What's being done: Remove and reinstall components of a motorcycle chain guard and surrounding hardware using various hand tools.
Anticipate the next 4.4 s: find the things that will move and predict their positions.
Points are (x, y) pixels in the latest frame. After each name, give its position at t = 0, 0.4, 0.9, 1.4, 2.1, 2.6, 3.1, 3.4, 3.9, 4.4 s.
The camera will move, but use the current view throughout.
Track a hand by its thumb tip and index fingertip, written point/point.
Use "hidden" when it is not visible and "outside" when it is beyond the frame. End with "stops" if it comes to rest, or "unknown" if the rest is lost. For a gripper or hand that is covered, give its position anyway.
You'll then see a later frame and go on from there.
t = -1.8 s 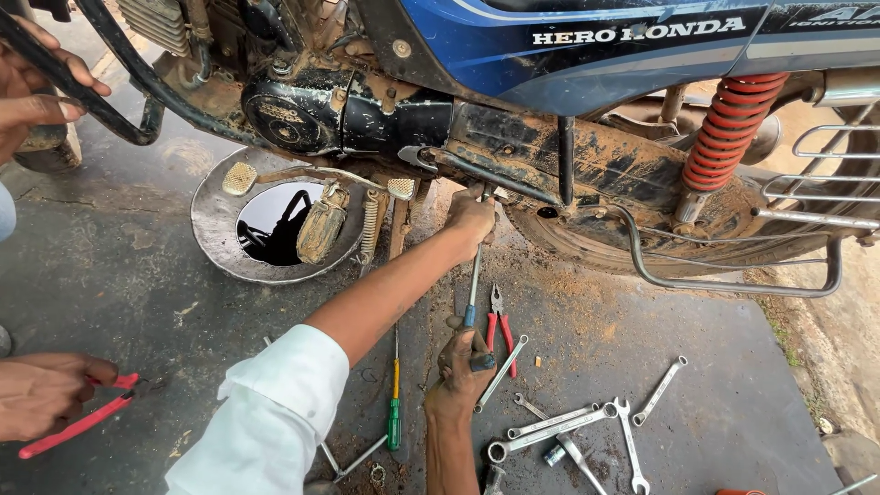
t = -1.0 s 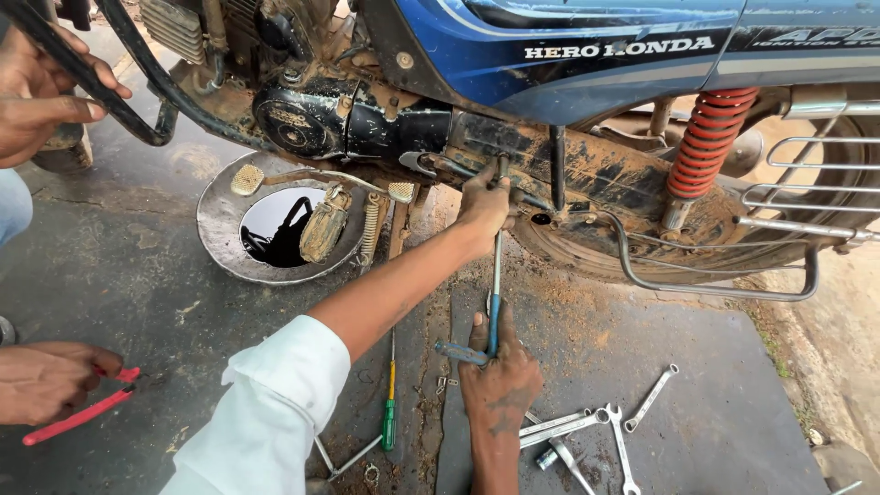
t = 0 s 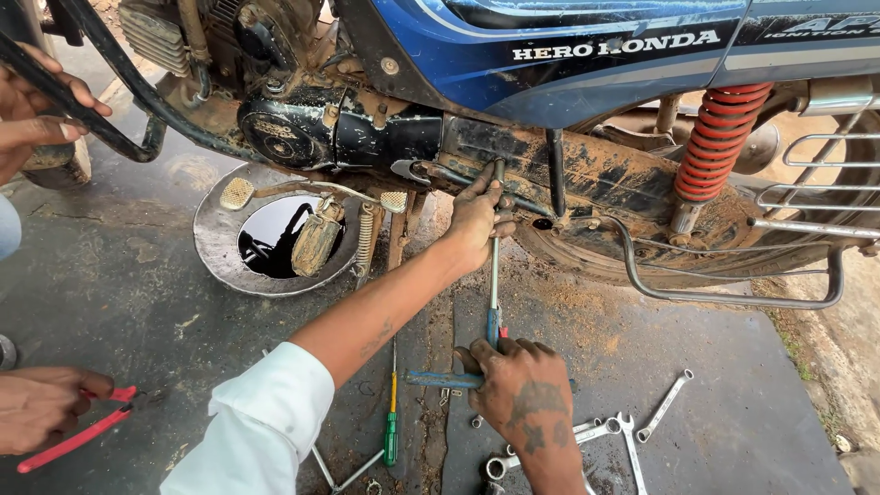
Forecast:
blue T-handle socket wrench: (494, 289) (485, 285) (495, 307) (687, 407) (704, 372) (726, 369) (720, 367) (728, 373) (688, 364) (675, 379)
left hand: (496, 186)/(505, 165) (497, 183)/(504, 165) (507, 207)/(511, 186) (677, 343)/(664, 305) (699, 305)/(688, 277) outside/(838, 442) outside/(874, 460) outside outside (687, 323)/(655, 312)
right hand: (468, 370)/(480, 355) (437, 352)/(466, 362) (471, 394)/(485, 387) (677, 469)/(700, 455) (699, 416)/(721, 396) (693, 438)/(692, 414) (698, 445)/(703, 410) (696, 439)/(697, 405) (769, 462)/(728, 408) (663, 430)/(689, 397)

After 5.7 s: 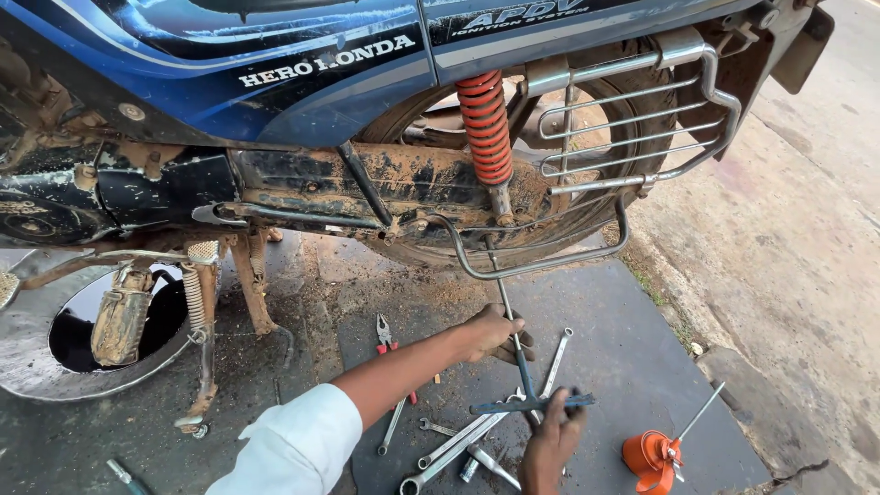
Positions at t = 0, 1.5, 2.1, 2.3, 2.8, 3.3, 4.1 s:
left hand: (523, 323)/(520, 325) (523, 317)/(516, 314) (518, 315)/(512, 315) (519, 314)/(512, 313) (519, 314)/(514, 310) (518, 308)/(513, 309) (515, 420)/(531, 386)
right hand: (553, 398)/(585, 397) (529, 412)/(507, 418) (541, 419)/(539, 420) (523, 408)/(541, 401) (547, 401)/(542, 403) (540, 411)/(523, 390) (525, 384)/(546, 384)

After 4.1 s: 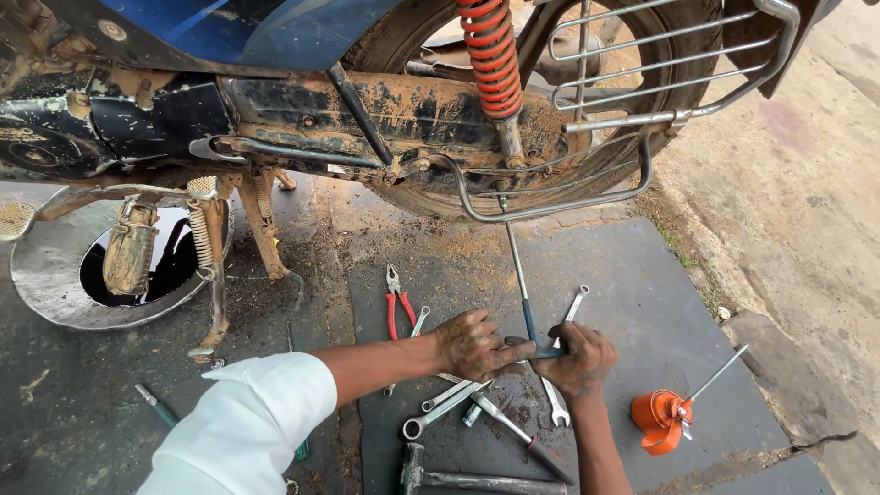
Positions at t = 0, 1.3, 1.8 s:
blue T-handle socket wrench: (523, 286) (413, 367) (413, 367)
left hand: (521, 374)/(538, 341) (382, 177)/(404, 143) (388, 150)/(385, 130)
right hand: (534, 340)/(556, 341) (392, 306)/(406, 289) (368, 210)/(375, 197)

